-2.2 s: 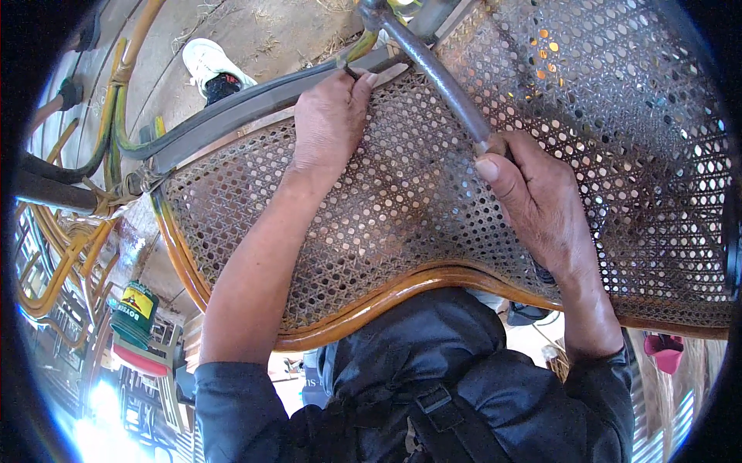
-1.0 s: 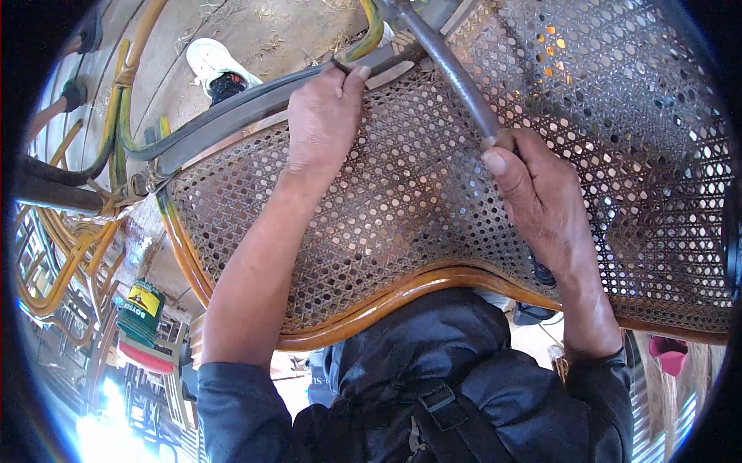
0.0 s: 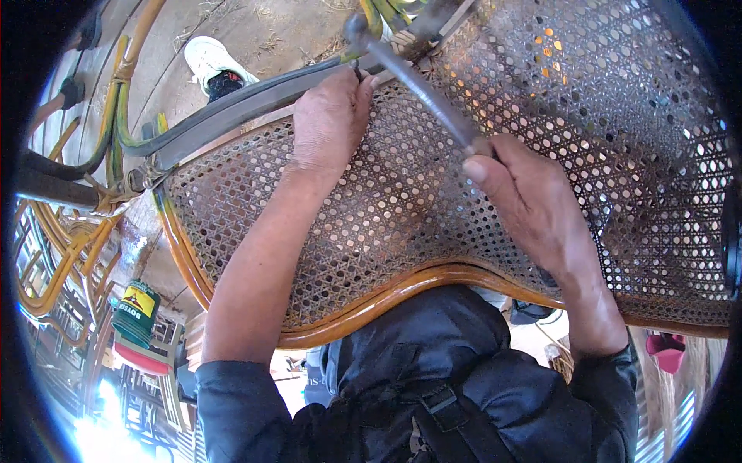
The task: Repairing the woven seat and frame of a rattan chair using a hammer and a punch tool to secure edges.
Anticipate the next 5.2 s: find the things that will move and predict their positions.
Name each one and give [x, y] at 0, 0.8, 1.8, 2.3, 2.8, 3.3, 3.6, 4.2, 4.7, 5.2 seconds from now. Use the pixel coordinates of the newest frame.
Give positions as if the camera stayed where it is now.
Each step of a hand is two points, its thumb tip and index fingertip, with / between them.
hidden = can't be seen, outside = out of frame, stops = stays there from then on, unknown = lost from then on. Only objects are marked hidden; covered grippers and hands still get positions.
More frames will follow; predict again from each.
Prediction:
metal hammer with black grip: [458, 125] [456, 118] [468, 118] [448, 127] [428, 148] [451, 140] [465, 126] [440, 130] [429, 145] [445, 140]
nail-like metal punch: [357, 73] [332, 74] [339, 72] [321, 79] [330, 80] [339, 80] [313, 68] [312, 85] [323, 87] [331, 86]
left hand: [370, 80]/[353, 90] [356, 80]/[345, 83] [354, 80]/[337, 89] [343, 84]/[331, 90] [349, 91]/[334, 94] [352, 92]/[334, 100] [338, 79]/[322, 92] [333, 91]/[318, 102] [338, 94]/[319, 109] [340, 95]/[320, 106]
right hand: [466, 164]/[482, 167] [465, 156]/[471, 158] [465, 165]/[484, 170] [452, 165]/[463, 166] [442, 200]/[462, 185] [452, 184]/[471, 182] [458, 167]/[468, 174] [445, 167]/[455, 173] [445, 183]/[451, 168] [440, 188]/[458, 179]

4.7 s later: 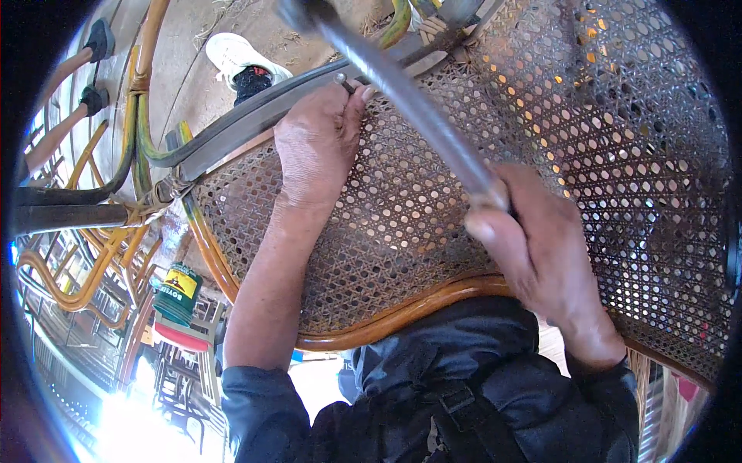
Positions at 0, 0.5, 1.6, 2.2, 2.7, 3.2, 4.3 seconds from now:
metal hammer with black grip: [461, 164] [481, 154] [471, 134] [467, 167] [447, 167] [464, 143] [456, 160]
nail-like metal punch: [348, 87] [356, 85] [321, 102] [338, 92] [341, 89] [303, 100] [290, 104]
left hand: [364, 94]/[346, 111] [368, 95]/[347, 107] [346, 101]/[341, 101] [353, 98]/[342, 102] [350, 97]/[340, 98] [332, 99]/[325, 106] [315, 104]/[306, 109]
right hand: [476, 216]/[486, 188] [473, 214]/[496, 197] [475, 179]/[478, 177] [474, 239]/[478, 194] [457, 215]/[478, 198] [473, 190]/[483, 185] [464, 206]/[485, 199]

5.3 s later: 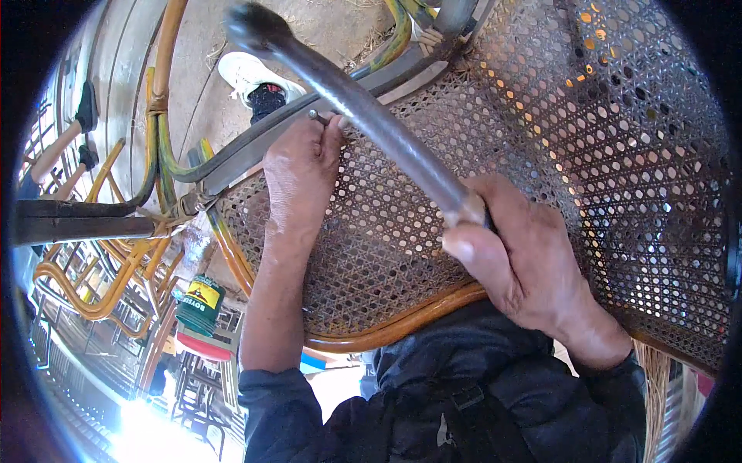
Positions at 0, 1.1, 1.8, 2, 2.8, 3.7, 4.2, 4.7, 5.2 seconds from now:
metal hammer with black grip: [435, 179] [427, 192] [477, 127] [454, 140] [406, 181] [430, 145] [397, 185] [412, 148] [387, 178]
nail-like metal punch: [321, 119] [312, 127] [267, 143] [277, 143] [304, 128] [278, 142] [289, 139] [262, 153] [279, 145]
left hand: [336, 125]/[327, 132] [327, 133]/[319, 135] [298, 138]/[295, 142] [304, 136]/[298, 140] [322, 133]/[305, 150] [302, 138]/[296, 149] [300, 141]/[293, 151] [287, 146]/[283, 152] [296, 145]/[290, 159]
right hand: [442, 231]/[459, 212] [434, 244]/[448, 220] [477, 176]/[487, 184] [463, 187]/[472, 187] [426, 229]/[445, 205] [437, 189]/[454, 183] [416, 221]/[438, 215] [421, 194]/[444, 190] [403, 234]/[421, 212]

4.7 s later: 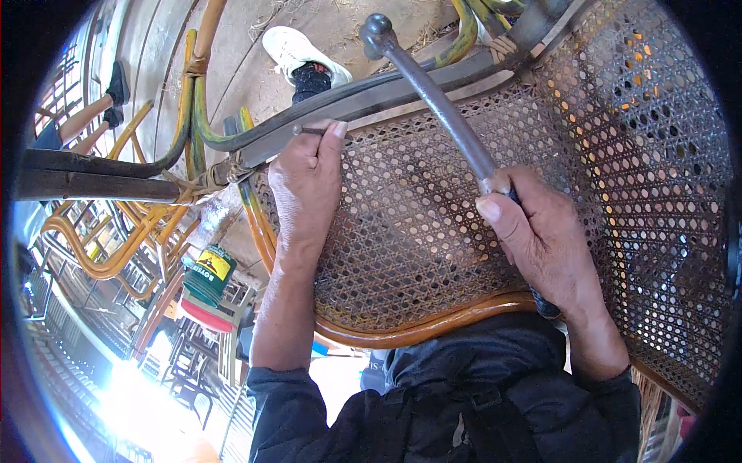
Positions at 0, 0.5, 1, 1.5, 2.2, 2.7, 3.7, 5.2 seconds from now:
metal hammer with black grip: [475, 154] [452, 181] [437, 182] [481, 142] [439, 159] [435, 189] [496, 135] [449, 178]
nail-like metal punch: [310, 131] [329, 125] [336, 120] [299, 133] [309, 134] [323, 132] [281, 135] [340, 92]
left hand: [339, 128]/[331, 134] [348, 128]/[338, 142] [351, 127]/[338, 136] [327, 133]/[320, 141] [331, 132]/[326, 137] [339, 135]/[327, 147] [309, 131]/[309, 137] [353, 110]/[333, 111]
right hand: [480, 202]/[497, 201] [464, 241]/[478, 221] [455, 225]/[475, 218] [488, 190]/[495, 194] [448, 213]/[472, 208] [443, 230]/[472, 221] [498, 174]/[500, 182] [447, 202]/[455, 202]

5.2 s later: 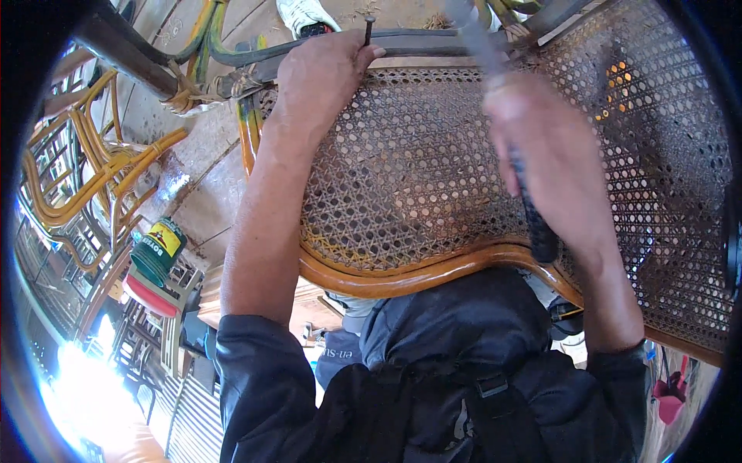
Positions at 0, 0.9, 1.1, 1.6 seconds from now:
metal hammer with black grip: [499, 81] [522, 83] [536, 99] [484, 88]
nail-like metal punch: [369, 31] [355, 41] [313, 58] [314, 47]
left hand: [378, 49]/[354, 49] [370, 53]/[344, 58] [358, 62]/[343, 70] [339, 56]/[321, 63]
right hand: [507, 88]/[490, 115] [519, 102]/[514, 126] [537, 121]/[528, 136] [487, 117]/[489, 127]

